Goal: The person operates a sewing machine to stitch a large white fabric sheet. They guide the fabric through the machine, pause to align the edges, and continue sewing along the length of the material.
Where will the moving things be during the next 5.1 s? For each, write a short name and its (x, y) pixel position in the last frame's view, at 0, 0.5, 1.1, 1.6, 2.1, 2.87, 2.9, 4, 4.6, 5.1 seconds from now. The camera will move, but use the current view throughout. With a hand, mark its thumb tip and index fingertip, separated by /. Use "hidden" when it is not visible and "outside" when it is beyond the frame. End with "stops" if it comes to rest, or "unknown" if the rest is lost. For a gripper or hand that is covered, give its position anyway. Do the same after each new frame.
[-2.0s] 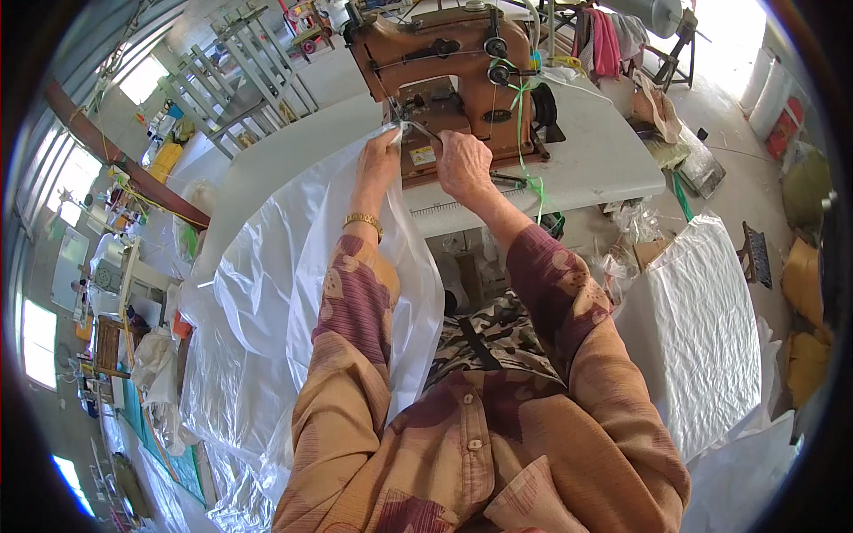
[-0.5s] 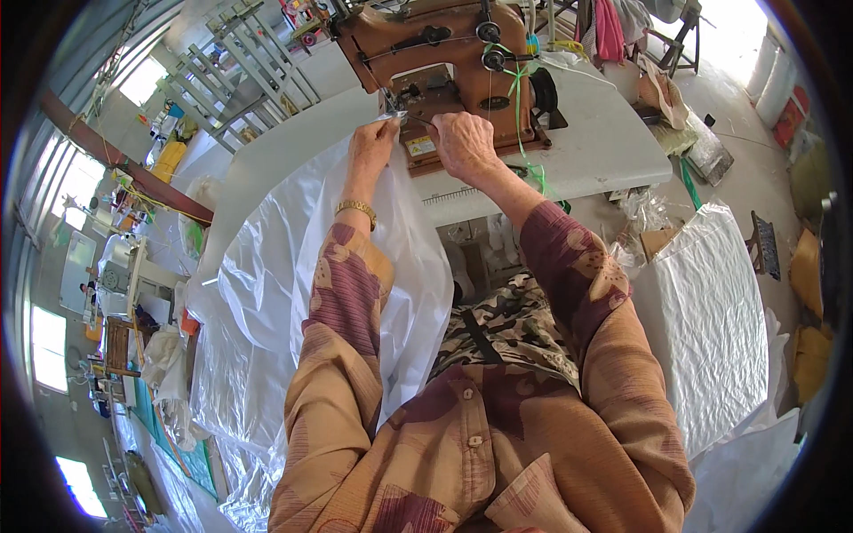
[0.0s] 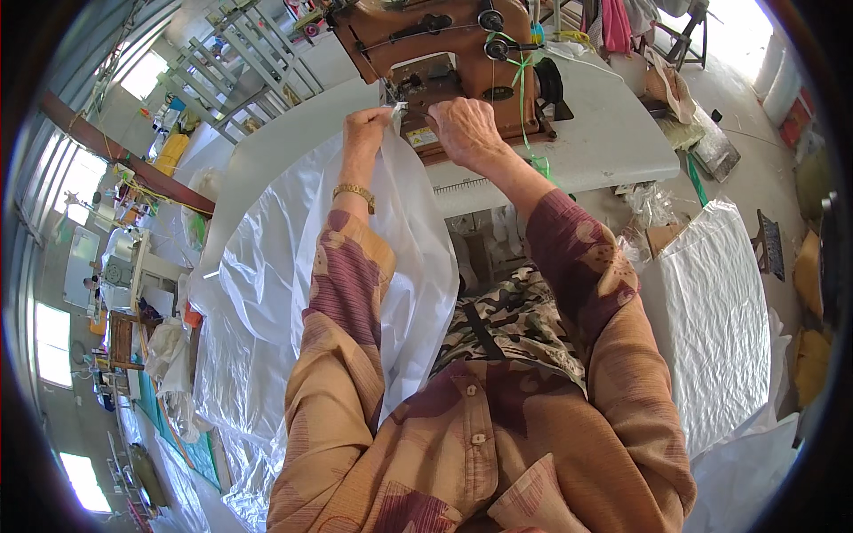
metal tweezers: (418, 115) (415, 114) (414, 118) (414, 123) (427, 128) (424, 165) (422, 163) (416, 120) (415, 116) (422, 114)
left hand: (387, 113)/(390, 117) (386, 112)/(390, 112) (387, 110)/(392, 112) (392, 118)/(393, 112) (398, 122)/(397, 123) (416, 122)/(398, 128) (413, 121)/(397, 127) (395, 122)/(401, 110) stops
right hand: (433, 119)/(442, 123) (436, 121)/(441, 122) (440, 122)/(441, 120) (440, 129)/(439, 125) (449, 129)/(452, 126) (411, 183)/(414, 197) (409, 183)/(412, 198) (418, 125)/(408, 131) (418, 126)/(408, 133) (424, 125)/(420, 135)

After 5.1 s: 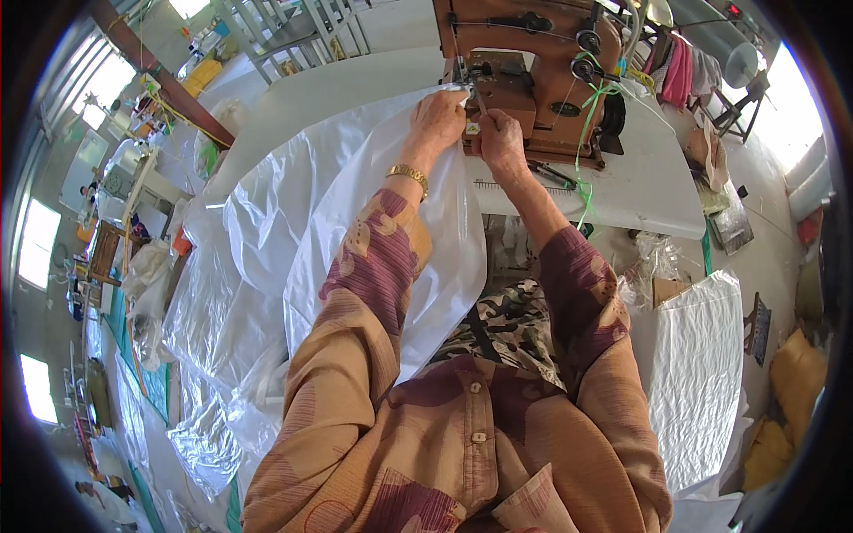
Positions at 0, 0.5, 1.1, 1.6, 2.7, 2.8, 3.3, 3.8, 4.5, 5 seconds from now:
large white fabric sheet: (309, 220) (308, 223) (308, 226) (304, 234) (310, 245) stops
metal tweezers: (481, 104) (478, 102) (476, 110) (479, 100) (474, 90) (470, 87) (477, 91) (475, 93) (481, 93) (472, 92)
right hand: (481, 115)/(473, 123) (481, 110)/(466, 116) (480, 109)/(468, 116) (481, 113)/(484, 120) (493, 105)/(493, 105) (491, 106)/(490, 105) (503, 108)/(506, 106) (499, 110)/(501, 109) (507, 110)/(506, 102) (494, 109)/(495, 106)

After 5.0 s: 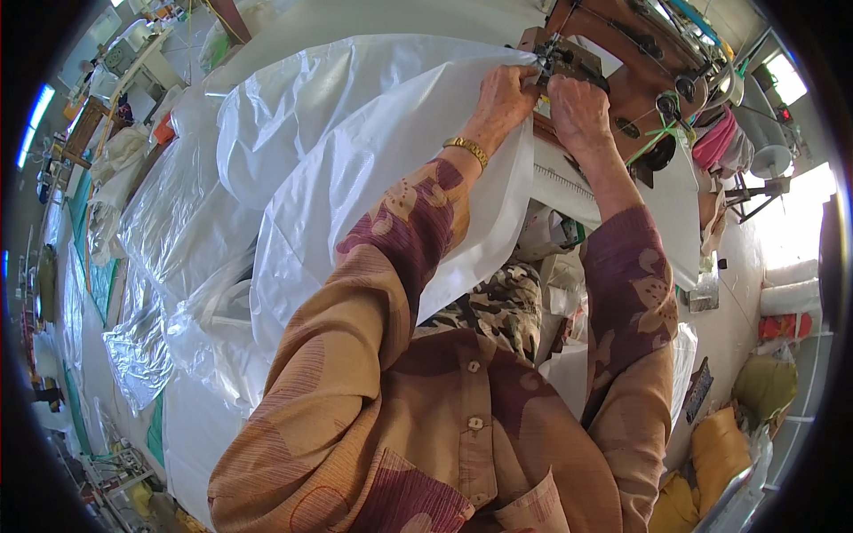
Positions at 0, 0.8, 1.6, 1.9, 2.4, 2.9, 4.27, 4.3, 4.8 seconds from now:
large white fabric sheet: (316, 163) (320, 158) (321, 155) (319, 158) (347, 148) (357, 130) stops
metal tweezers: (546, 72) (552, 75) (538, 76) (551, 75) (583, 67) hidden (600, 102) stops
left hand: (534, 90)/(535, 74) (532, 89)/(534, 76) (525, 92)/(529, 86) (525, 89)/(529, 80) (530, 96)/(534, 89) (521, 92)/(527, 79) (515, 112)/(513, 106) (517, 112)/(515, 106) (531, 113)/(528, 109)
right hand: (561, 97)/(563, 95) (573, 100)/(572, 92) (551, 96)/(553, 99) (567, 103)/(569, 107) (589, 80)/(594, 82) outside (537, 103)/(539, 71) (538, 103)/(539, 72) (538, 110)/(543, 76)

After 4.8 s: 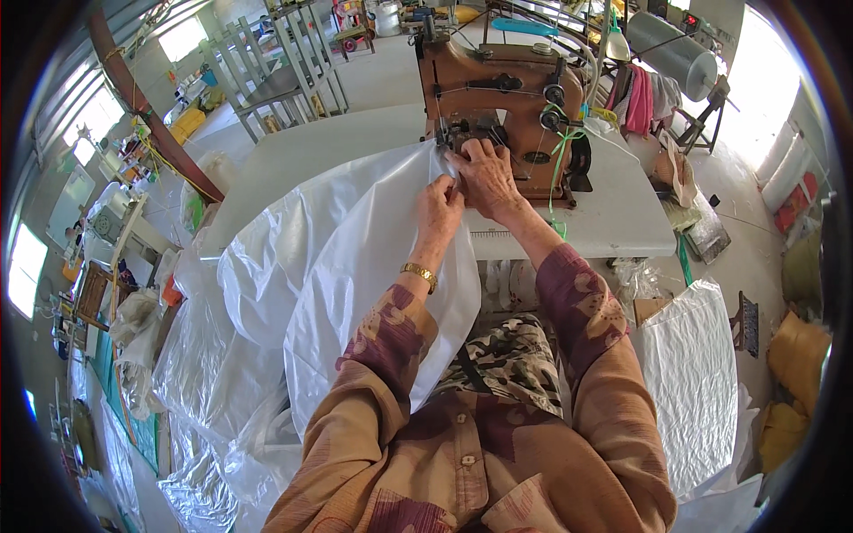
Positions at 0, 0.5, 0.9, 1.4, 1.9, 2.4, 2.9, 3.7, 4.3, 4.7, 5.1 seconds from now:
large white fabric sheet: (331, 264) (333, 266) (332, 272) (347, 291) (346, 307) (353, 299) (354, 300) (358, 296) (356, 298) stops
left hand: (455, 191)/(452, 188) (450, 187)/(447, 186) (458, 198)/(445, 195) (430, 356)/(421, 341) (368, 370)/(368, 368) (391, 363)/(385, 353) (392, 361)/(391, 357) (410, 356)/(406, 360) (410, 352)/(412, 354) (416, 350)/(413, 352) (424, 350)/(420, 349)
right hand: (461, 184)/(451, 154) (462, 185)/(451, 155) (461, 189)/(456, 159) (460, 334)/(467, 337) (506, 301)/(510, 287) (412, 355)/(403, 349) (462, 286)/(462, 275) (422, 367)/(434, 363) (408, 386)/(426, 381) (432, 370)/(459, 363) (447, 358)/(461, 358)

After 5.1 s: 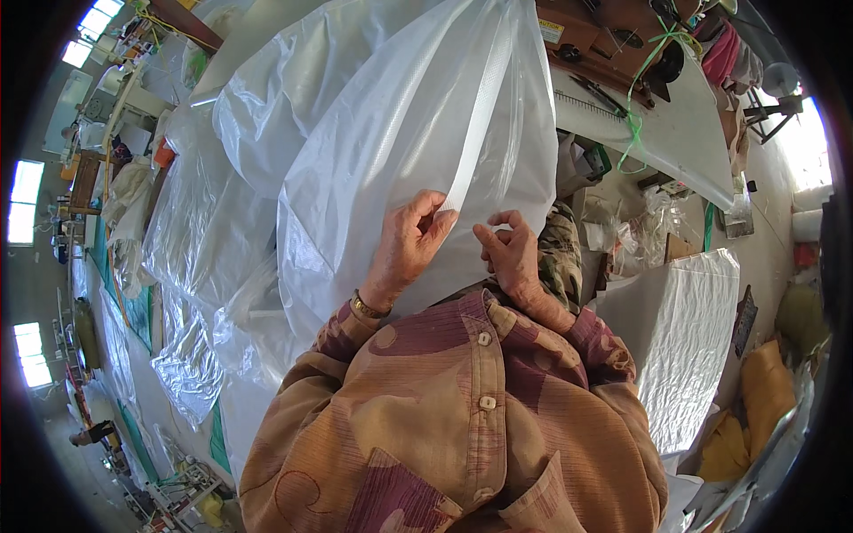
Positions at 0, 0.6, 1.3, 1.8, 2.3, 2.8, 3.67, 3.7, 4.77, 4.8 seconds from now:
large white fabric sheet: (371, 140) (374, 139) (375, 139) (360, 138) (361, 133) (351, 95) (347, 138) (346, 140) (325, 134) (324, 134)
left hand: (453, 213)/(447, 211) (456, 219)/(460, 216) (449, 203)/(450, 208) (427, 199)/(424, 198) (450, 208)/(446, 211) (378, 142)/(377, 141) (440, 200)/(439, 199) (438, 198)/(439, 198) (432, 175)/(431, 157) (430, 174)/(430, 155)
right hand: (474, 229)/(489, 232) (451, 253)/(459, 240) (486, 222)/(498, 210) (497, 233)/(506, 229) (448, 253)/(456, 248) (377, 153)/(369, 136) (490, 96)/(491, 88) (485, 90)/(483, 80) (468, 125)/(471, 109) (466, 124)/(471, 108)

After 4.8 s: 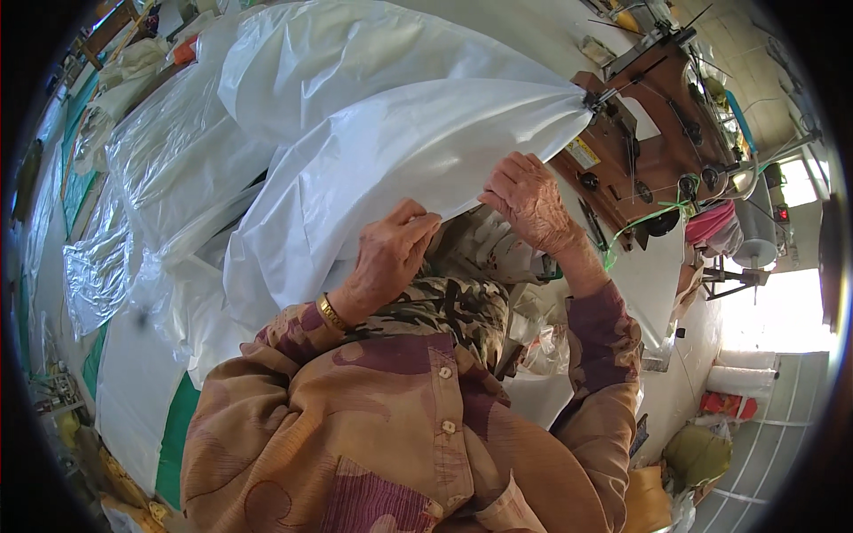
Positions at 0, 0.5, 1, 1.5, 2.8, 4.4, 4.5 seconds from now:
large white fabric sheet: (360, 140) (352, 144) (357, 144) (397, 139) (407, 116) (379, 127) (372, 119)
left hand: (432, 229)/(442, 213) (455, 233)/(470, 210) (442, 231)/(454, 213) (462, 263)/(470, 261) (473, 209)/(490, 174) (180, 324)/(182, 296) (141, 294)/(150, 260)
right hand: (482, 201)/(495, 190) (512, 175)/(537, 156) (551, 138)/(575, 124) (576, 145)/(575, 125) (566, 139)/(575, 118) (367, 150)/(348, 154) (338, 141)/(318, 149)

